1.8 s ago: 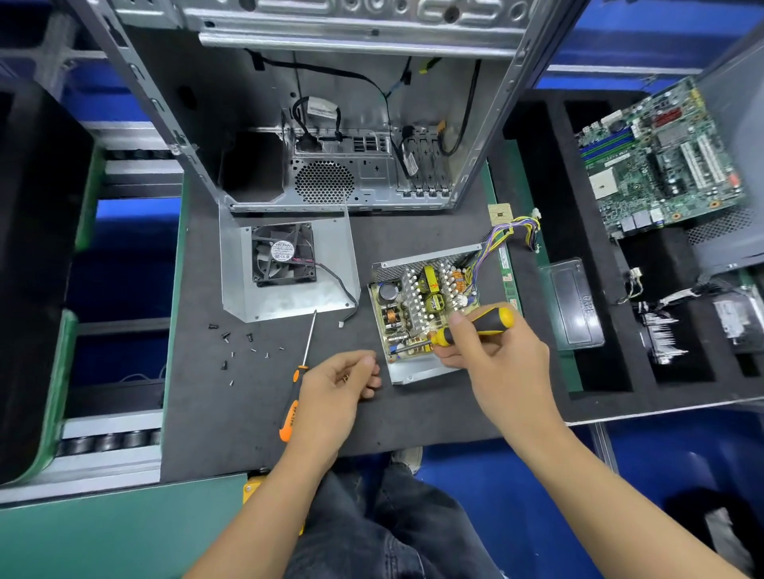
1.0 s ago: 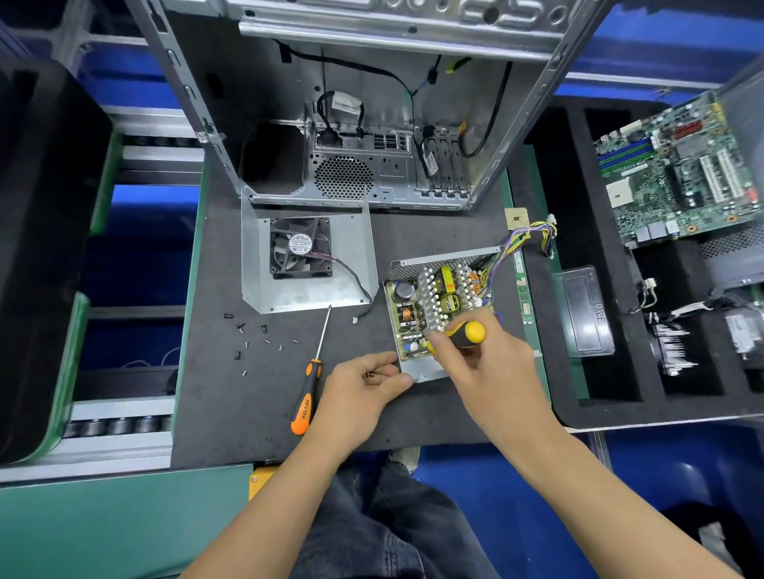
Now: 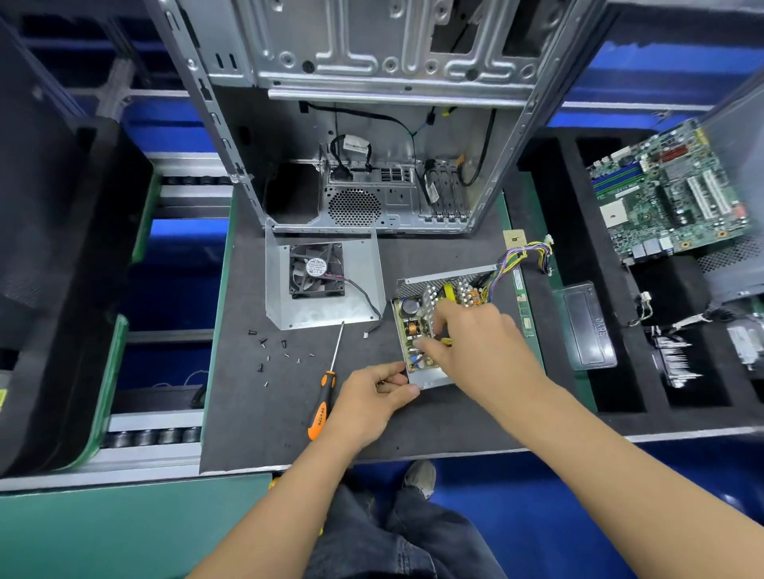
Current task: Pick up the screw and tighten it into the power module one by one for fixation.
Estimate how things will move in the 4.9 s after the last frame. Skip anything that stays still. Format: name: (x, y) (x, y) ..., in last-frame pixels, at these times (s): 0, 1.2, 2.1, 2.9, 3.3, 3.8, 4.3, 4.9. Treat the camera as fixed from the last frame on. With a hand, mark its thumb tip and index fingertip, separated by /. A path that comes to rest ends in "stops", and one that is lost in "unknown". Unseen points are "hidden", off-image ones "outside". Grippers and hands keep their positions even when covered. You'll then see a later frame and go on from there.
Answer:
yellow and black screwdriver: (439, 341) hidden hidden hidden hidden hidden hidden (474, 317)
left hand: (412, 388)/(405, 362) (411, 383)/(404, 359) (394, 383)/(401, 364) (386, 359)/(394, 365) (381, 370)/(391, 363) stops
right hand: (414, 333)/(438, 329) (453, 345)/(437, 323) (452, 327)/(429, 316) (446, 345)/(432, 323) (455, 349)/(431, 331) (439, 343)/(433, 327) (455, 355)/(428, 337) (457, 313)/(460, 323)

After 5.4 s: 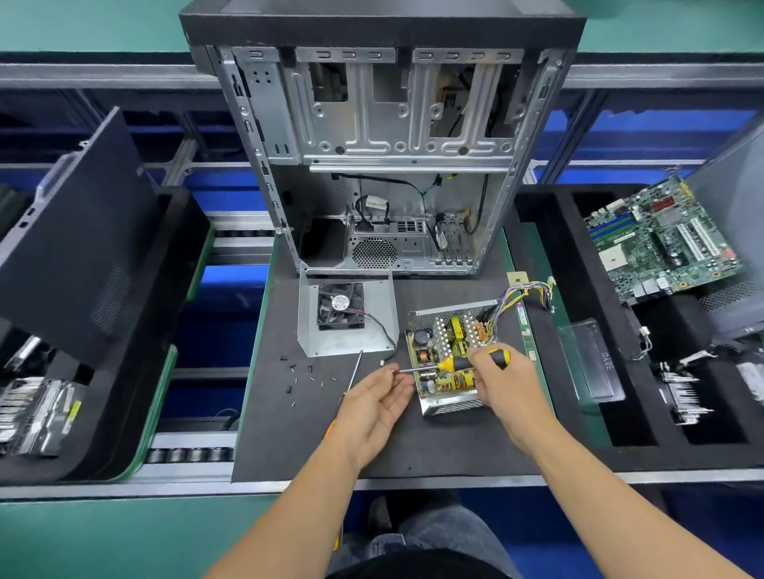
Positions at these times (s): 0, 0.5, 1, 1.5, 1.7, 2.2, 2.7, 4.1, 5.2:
yellow and black screwdriver: (466, 362) (464, 363) (457, 367) (465, 354) (464, 349) (464, 342) (458, 303) (445, 305) (428, 303)
left hand: (392, 375)/(400, 370) (390, 377)/(397, 370) (385, 381)/(393, 377) (390, 376)/(398, 375) (389, 372)/(398, 371) (367, 347)/(397, 363) (389, 375)/(401, 377) (397, 378)/(399, 336) (430, 355)/(419, 333)
right hand: (470, 347)/(460, 365) (471, 347)/(463, 364) (456, 349)/(454, 368) (448, 344)/(470, 341) (443, 344)/(456, 347) (450, 333)/(457, 342) (439, 304)/(453, 302) (427, 310)/(440, 305) (414, 305)/(424, 300)

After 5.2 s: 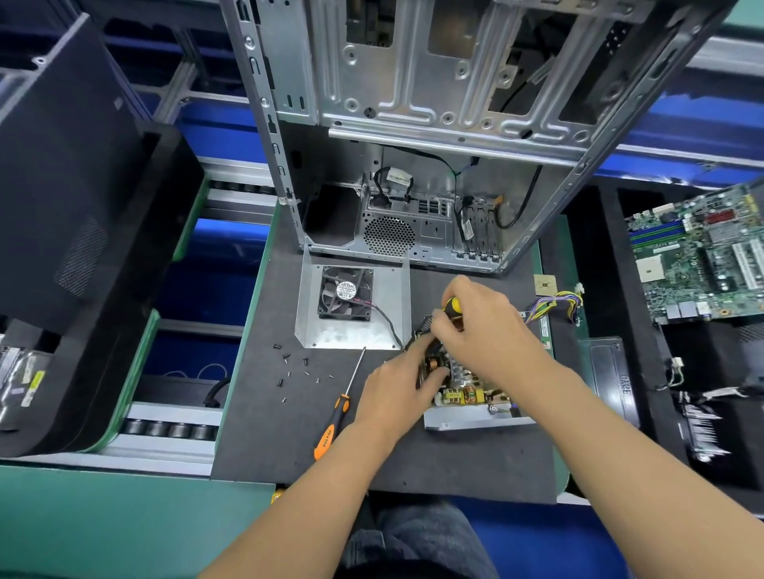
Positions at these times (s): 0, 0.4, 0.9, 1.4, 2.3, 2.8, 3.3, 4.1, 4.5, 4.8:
yellow and black screwdriver: (451, 312) hidden hidden hidden (434, 327) (431, 325) (429, 323) hidden hidden hidden
open power supply module: (469, 374) (472, 375) (466, 376) (469, 377) (467, 376) (467, 376) (468, 375) (485, 378) stops
left hand: (442, 365)/(432, 336) (446, 367)/(430, 334) (388, 411)/(399, 372) (381, 394)/(395, 380) (379, 364)/(390, 374) (405, 381)/(403, 375) (417, 359)/(409, 365) (469, 350)/(434, 354) (459, 350)/(427, 352) (456, 347)/(426, 351)
right hand: (435, 312)/(447, 308) (428, 316)/(427, 302) (419, 314)/(439, 300) (423, 317)/(434, 301) (438, 308)/(445, 303) (447, 313)/(435, 306) (442, 310)/(434, 300) (435, 311)/(439, 306) (443, 323)/(437, 316) (433, 315)/(442, 307)

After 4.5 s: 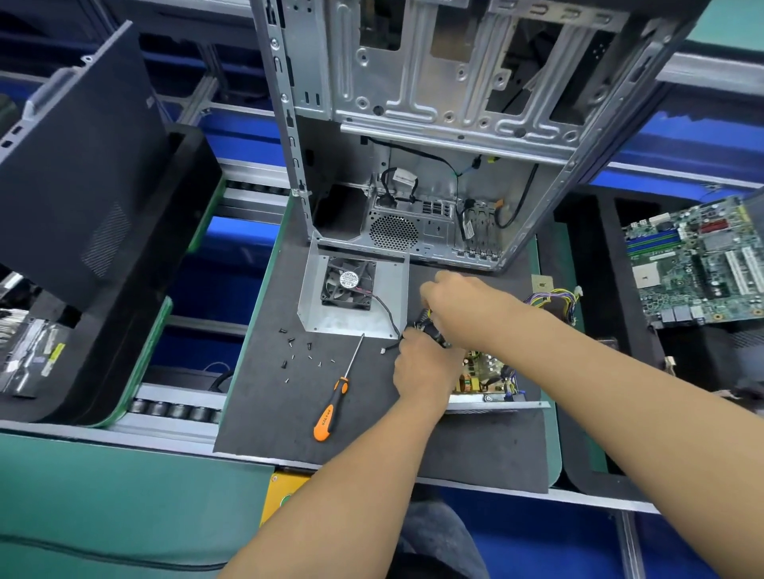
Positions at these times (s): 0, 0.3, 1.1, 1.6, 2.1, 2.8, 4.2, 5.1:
left hand: (455, 339)/(425, 342) (453, 336)/(425, 341) (455, 337)/(427, 344) (423, 343)/(412, 341) (394, 362)/(399, 370) (394, 369)/(395, 365) stops
right hand: (441, 310)/(435, 304) (431, 302)/(440, 296) (433, 290)/(426, 287) (436, 299)/(436, 285) (427, 298)/(437, 290) (441, 299)/(431, 294) (456, 307)/(437, 292) (440, 303)/(441, 303)

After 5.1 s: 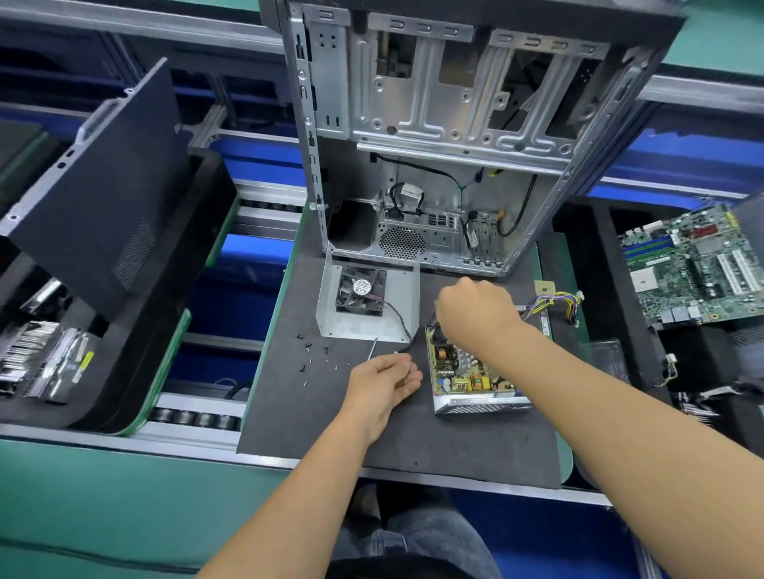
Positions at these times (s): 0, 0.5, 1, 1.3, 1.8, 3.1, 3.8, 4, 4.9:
yellow and black screwdriver: hidden hidden (439, 315) (444, 319) (448, 315) (536, 344) (533, 344) (541, 335) (627, 355)
small screw: hidden hidden hidden hidden hidden (462, 341) (457, 336) (466, 336) (551, 363)
left hand: (408, 367)/(411, 362) (406, 369)/(408, 365) (399, 371)/(403, 367) (403, 371)/(407, 368) (410, 361)/(413, 358) (454, 341)/(460, 339) (447, 340)/(452, 333) (454, 337)/(458, 332) (494, 336)/(491, 357)
right hand: (451, 304)/(452, 304) (452, 304)/(451, 305) (456, 303)/(452, 306) (447, 308)/(456, 301) (453, 293)/(465, 301) (553, 323)/(550, 343) (552, 318)/(530, 346) (535, 323)/(536, 332) (614, 348)/(624, 351)

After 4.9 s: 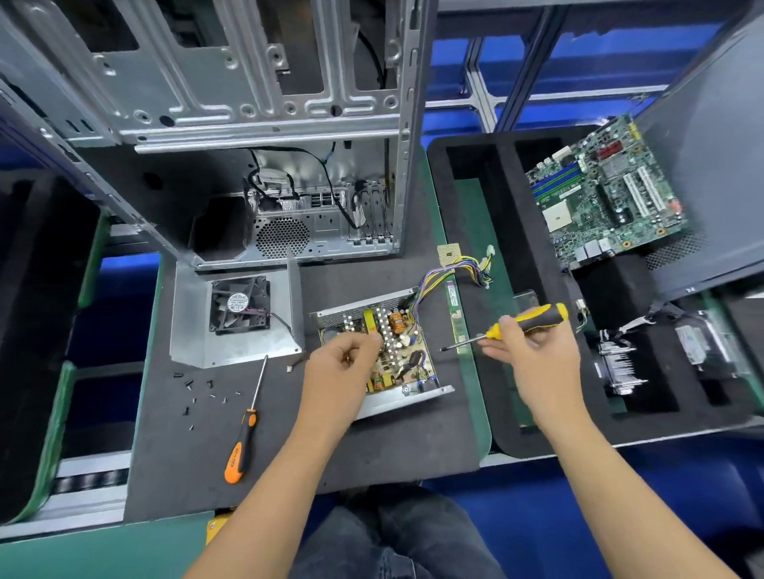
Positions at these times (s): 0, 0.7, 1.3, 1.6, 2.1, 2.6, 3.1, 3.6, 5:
yellow and black screwdriver: (518, 325) (488, 340) (482, 339) (478, 345) (457, 344) (452, 336) hidden hidden (452, 357)
small screw: (444, 349) (436, 370) (435, 370) hidden hidden hidden hidden hidden hidden
left hand: (375, 335)/(378, 358) (376, 342)/(377, 369) (376, 343)/(374, 372) (376, 344)/(376, 372) (377, 344)/(378, 368) (377, 343)/(378, 370) (377, 341)/(378, 369) (307, 394)/(316, 375) (294, 383)/(303, 381)
right hand: (505, 319)/(515, 320) (469, 339)/(486, 339) (462, 340)/(481, 340) (455, 354)/(470, 346) (437, 357)/(451, 342) (431, 338)/(452, 333) (441, 352)/(433, 335) (453, 342)/(435, 323) (476, 344)/(456, 335)

